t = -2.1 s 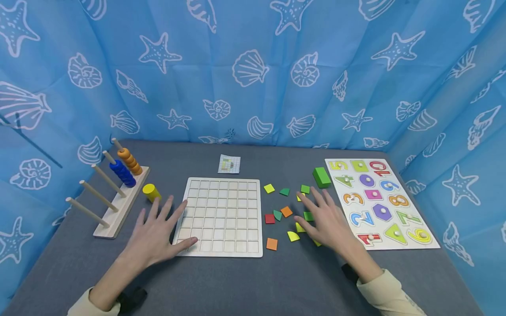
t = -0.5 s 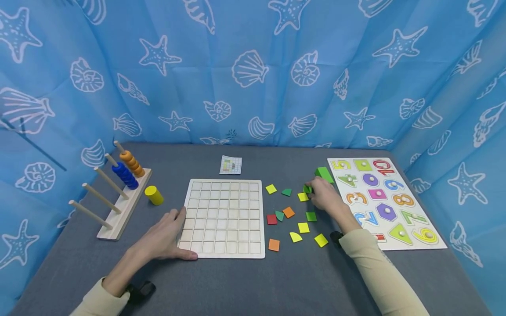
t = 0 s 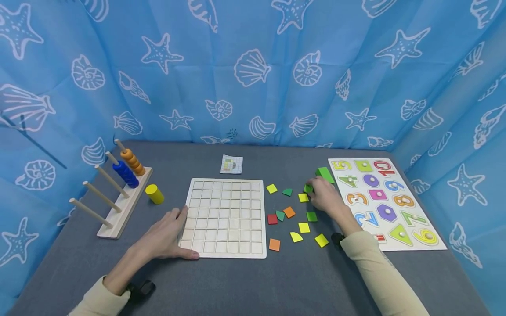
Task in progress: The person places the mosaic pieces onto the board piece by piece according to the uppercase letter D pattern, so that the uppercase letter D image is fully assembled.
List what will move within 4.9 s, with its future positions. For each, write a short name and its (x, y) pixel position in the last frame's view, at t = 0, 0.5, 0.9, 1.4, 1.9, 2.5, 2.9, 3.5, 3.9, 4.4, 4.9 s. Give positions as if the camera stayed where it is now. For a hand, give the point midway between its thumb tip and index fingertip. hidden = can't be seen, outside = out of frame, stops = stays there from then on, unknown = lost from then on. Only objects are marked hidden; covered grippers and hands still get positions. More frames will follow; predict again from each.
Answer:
light green square tile: (308, 189) (286, 182) (258, 181) (228, 184) (211, 188) (205, 191) stops
right hand: (313, 189) (291, 184) (261, 182) (231, 186) (217, 189) (212, 193) (210, 193) (210, 196) (211, 195) (226, 199) (258, 209)

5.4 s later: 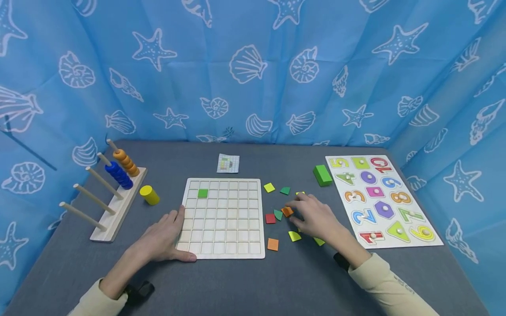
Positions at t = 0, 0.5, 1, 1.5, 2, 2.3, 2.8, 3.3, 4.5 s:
light green square tile: (310, 215) (309, 214) (310, 215) (308, 214) (296, 210) (285, 206) (263, 202) (247, 199) (212, 193)
right hand: (292, 214) (309, 215) (311, 217) (308, 216) (297, 213) (286, 208) (264, 205) (249, 202) (214, 194)

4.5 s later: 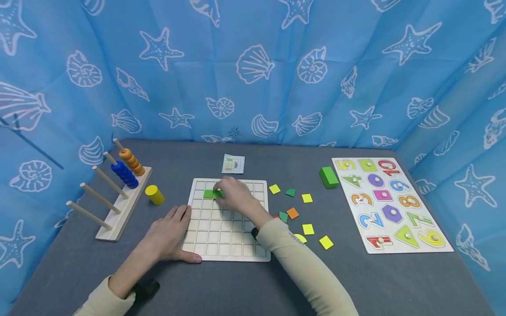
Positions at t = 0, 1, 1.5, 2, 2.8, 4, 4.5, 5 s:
right hand: (219, 195) (221, 196) (224, 195) (243, 190) (274, 191) (278, 191) (275, 190) (266, 190)

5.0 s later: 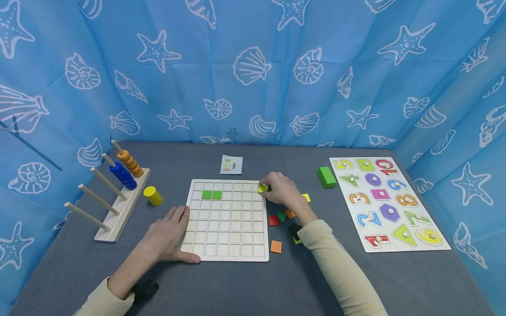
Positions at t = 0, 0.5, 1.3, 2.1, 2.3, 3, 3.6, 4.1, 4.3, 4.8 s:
yellow square tile: (263, 189) (251, 188) (227, 192) stops
right hand: (264, 191) (252, 191) (229, 194) (228, 196) (229, 196) (231, 195) (257, 190) (284, 193) (290, 194) (291, 199)

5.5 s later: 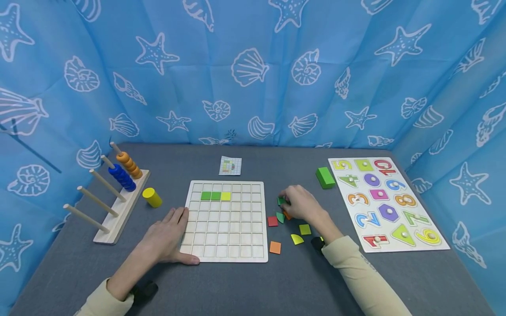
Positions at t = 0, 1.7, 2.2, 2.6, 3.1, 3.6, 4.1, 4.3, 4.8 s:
dark green quarter-circle tile: (281, 201) (239, 201) (233, 202) (234, 204) stops
right hand: (285, 202) (241, 203) (237, 205) (239, 207) (239, 209) (238, 207) (242, 208) (252, 211) (270, 223)

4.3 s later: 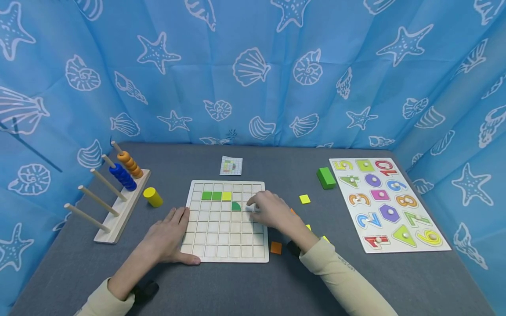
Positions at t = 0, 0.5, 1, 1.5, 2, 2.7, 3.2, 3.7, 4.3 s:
red square tile: hidden (273, 220) (274, 222) (273, 223) (269, 222) (248, 220) (237, 217) stops
right hand: (253, 211) (271, 223) (278, 224) (278, 225) (274, 226) (251, 223) (242, 221) stops

